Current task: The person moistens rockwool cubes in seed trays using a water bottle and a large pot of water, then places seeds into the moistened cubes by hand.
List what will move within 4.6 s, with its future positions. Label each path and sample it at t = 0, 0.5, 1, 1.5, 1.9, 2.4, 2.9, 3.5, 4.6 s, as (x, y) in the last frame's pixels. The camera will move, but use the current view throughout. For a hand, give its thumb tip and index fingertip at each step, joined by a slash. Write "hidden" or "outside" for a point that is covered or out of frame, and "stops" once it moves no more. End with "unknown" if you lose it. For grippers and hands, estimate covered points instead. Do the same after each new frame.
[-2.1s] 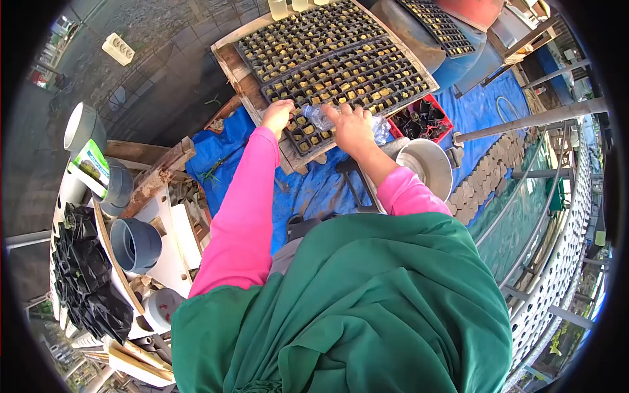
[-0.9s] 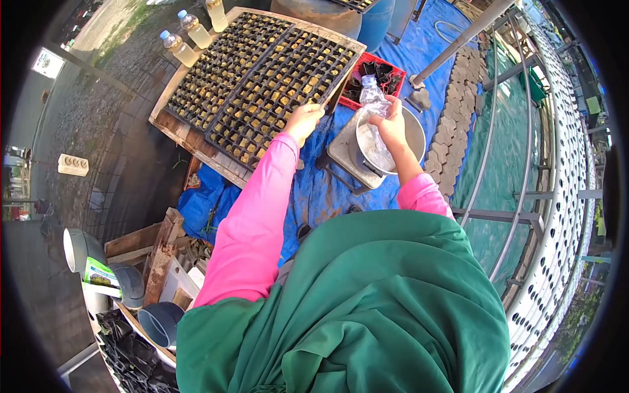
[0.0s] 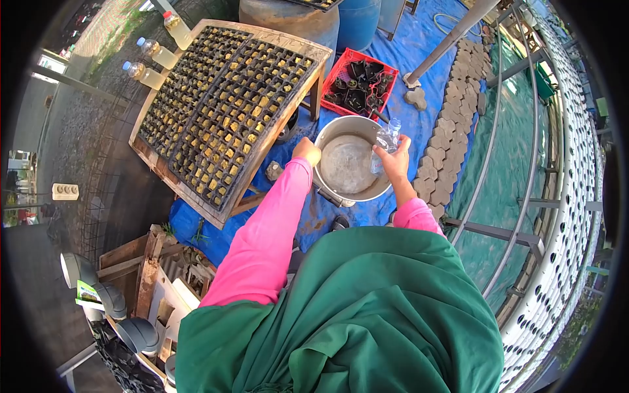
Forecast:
clear plastic water bottle with blue cap: (385, 146) (386, 147) (403, 128) (387, 42) (220, 32) (96, 154) (99, 171) (107, 163) (122, 196)
large aluminium pot: (352, 159) (357, 160) (369, 153) (342, 92) (186, 118) (104, 204) (109, 209) (118, 197) (120, 195)
left hand: (314, 151)/(308, 147) (316, 152)/(309, 148) (322, 143)/(318, 140) (267, 96)/(259, 96) (133, 143)/(131, 151) (86, 233)/(87, 239) (98, 237)/(100, 241) (109, 226)/(109, 225) (108, 223)/(104, 216)
right hand: (377, 147)/(399, 137) (378, 150)/(398, 135) (394, 133)/(415, 116) (377, 44)/(400, 18) (195, 48)/outside (89, 170)/(90, 128) (95, 185)/(94, 154) (103, 176)/(102, 150) (127, 197)/(114, 184)

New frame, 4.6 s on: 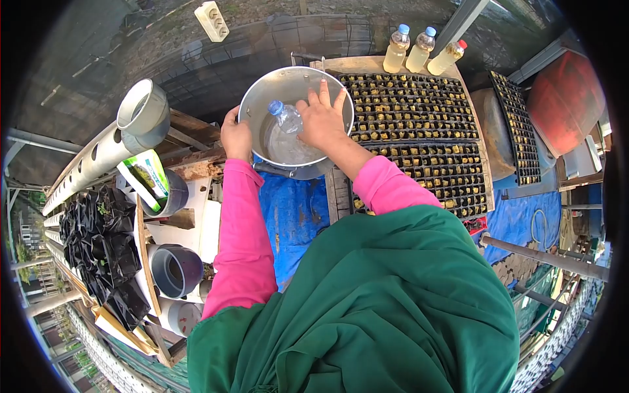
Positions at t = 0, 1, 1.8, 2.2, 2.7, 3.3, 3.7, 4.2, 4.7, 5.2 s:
clear plastic water bottle with blue cap: (293, 123) (329, 125) stops
large aluminium pot: (295, 121) (293, 121) (285, 128) (284, 130) (283, 130) (283, 130) (284, 128) (305, 118) (320, 114) (332, 114)
black seed tray with rockwool cubes: (423, 177) (423, 177) (423, 177) (423, 177) (423, 177) (437, 185) (437, 182) (450, 173) stops
black seed tray with rockwool cubes: (408, 108) (408, 108) (409, 112) (417, 109) (434, 109) stops
left hand: (245, 120)/(244, 107) (244, 123)/(243, 109) (237, 126)/(236, 111) (236, 127)/(237, 111) (235, 127)/(235, 112) (233, 126)/(234, 111) (234, 124)/(234, 109) (245, 120)/(245, 103) (270, 117)/(266, 103) (286, 127)/(277, 116)
right hand: (303, 135)/(302, 106) (415, 121)/(414, 126) (474, 134)/(473, 133) (476, 127)/(474, 126) (490, 143)/(488, 142) (494, 188)/(494, 185) (496, 182)/(499, 180) (344, 132)/(354, 119) (372, 109)/(373, 98) (384, 109)/(383, 101)

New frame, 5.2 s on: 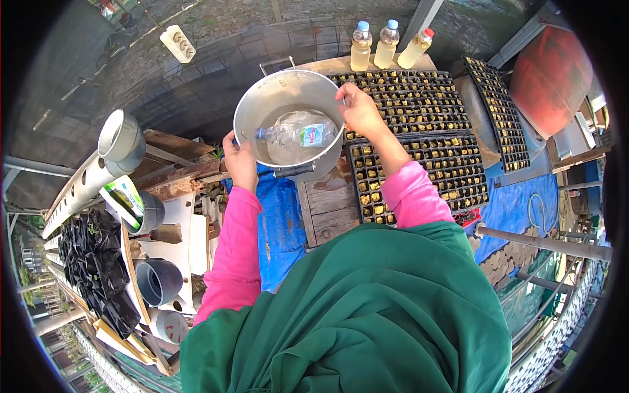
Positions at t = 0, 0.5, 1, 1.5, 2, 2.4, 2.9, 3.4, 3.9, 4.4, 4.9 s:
clear plastic water bottle with blue cap: (298, 134) (283, 136) (279, 134) (286, 135) (283, 129) (273, 92) (303, 95) (383, 127) (471, 189) (471, 176) (470, 148)
large aluminium pot: (289, 123) (291, 121) (293, 121) (292, 119) (297, 121) (293, 126) (293, 128) (299, 131) (314, 154) (314, 146) (308, 141)
left hand: (248, 140)/(239, 130) (242, 131)/(232, 124) (240, 116)/(246, 102) (241, 115)/(245, 101) (244, 114)/(247, 102) (246, 112)/(248, 102) (250, 115)/(248, 104) (253, 124)/(248, 113) (280, 158)/(273, 139) (287, 158)/(287, 145) (301, 147)/(302, 141)
right hand: (340, 111)/(339, 103) (284, 135)/(285, 123) (294, 134)/(286, 128) (294, 139)/(286, 131) (280, 126)/(282, 117) (274, 88)/(276, 76) (304, 86)/(309, 70) (422, 81)/(427, 69) (500, 165)/(508, 153) (488, 166)/(495, 153) (475, 144)/(481, 132)

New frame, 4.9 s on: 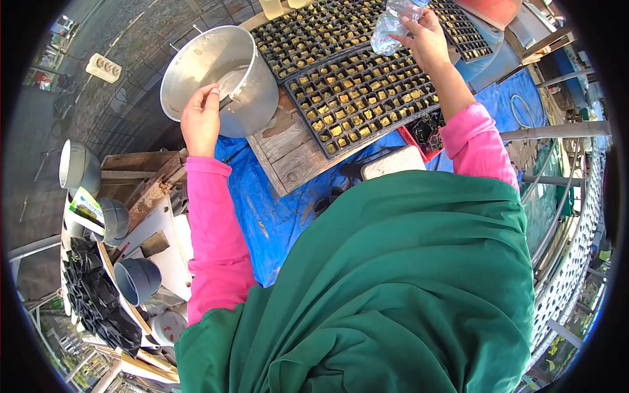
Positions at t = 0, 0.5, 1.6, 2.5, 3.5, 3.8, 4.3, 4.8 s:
clear plastic water bottle with blue cap: (396, 24) (388, 24) (393, 35) (368, 31) (361, 37) (365, 36) (405, 30) (438, 36)
large aluminium pot: (220, 82) (221, 81) (220, 82) (220, 82) (213, 87) (212, 87) (205, 93) (205, 93)
left hand: (213, 89)/(216, 85) (214, 91)/(217, 88) (211, 92)/(215, 88) (212, 90)/(215, 87) (203, 95)/(201, 87) (210, 85)/(202, 88) (356, 12)/(349, 6) (395, 43)/(393, 39)
right hand: (402, 19)/(403, 7) (394, 20)/(398, 9) (396, 30)/(401, 20) (372, 25)/(373, 16) (366, 34)/(358, 22) (369, 31)/(360, 20) (406, 26)/(397, 7) (434, 31)/(425, 14)

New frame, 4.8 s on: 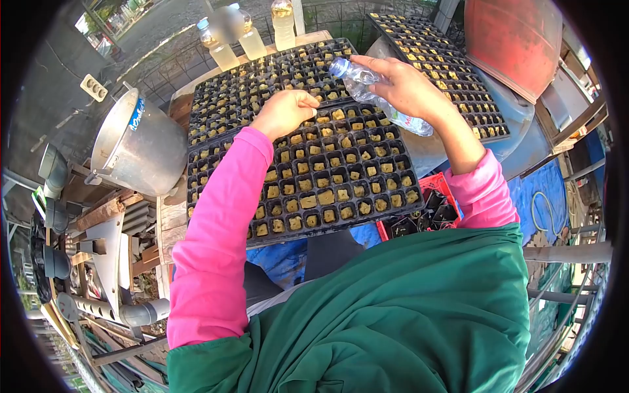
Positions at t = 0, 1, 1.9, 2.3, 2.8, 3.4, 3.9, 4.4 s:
clear plastic water bottle with blue cap: (381, 96) (416, 138) (418, 141) (419, 139) (412, 137) (394, 131) (372, 129) (350, 130)
left hand: (313, 112)/(317, 106) (317, 125)/(314, 121) (317, 122)/(323, 114) (354, 115)/(358, 105) (347, 118)/(353, 107) (321, 118)/(328, 110) (306, 121)/(312, 113) (295, 123)/(300, 118)
right hand: (374, 88)/(356, 58) (409, 122)/(397, 98) (411, 120)/(396, 101) (411, 120)/(397, 103) (408, 119)/(393, 106) (392, 117)/(368, 100) (368, 115)/(344, 102) (344, 119)/(319, 106)

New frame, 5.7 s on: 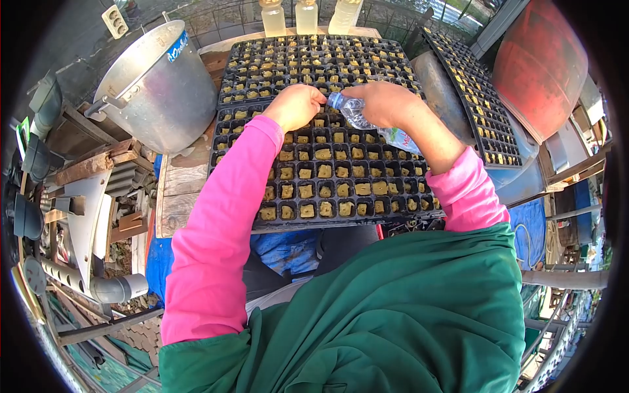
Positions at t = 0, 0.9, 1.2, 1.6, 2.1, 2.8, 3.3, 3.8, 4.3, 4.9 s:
clear plastic water bottle with blue cap: (374, 122) (333, 122) (313, 121) (287, 123) (264, 124) (292, 129) (325, 130) (366, 139) (400, 146) (431, 152)
left hand: (316, 107)/(322, 104) (277, 113)/(281, 108) (258, 116)/(262, 109) (237, 119)/(242, 114) (221, 121)/(226, 116) (240, 127)/(248, 121) (269, 123)/(274, 120) (302, 128)/(307, 124) (336, 129)/(340, 124) (369, 132)/(372, 126)
right hand: (369, 107)/(344, 95) (322, 109)/(299, 101) (300, 110)/(280, 104) (277, 113)/(258, 107) (249, 117)/(237, 116) (274, 125)/(251, 122) (304, 126)/(284, 121) (341, 130)/(327, 127) (380, 135)/(365, 129) (413, 142)/(398, 132)

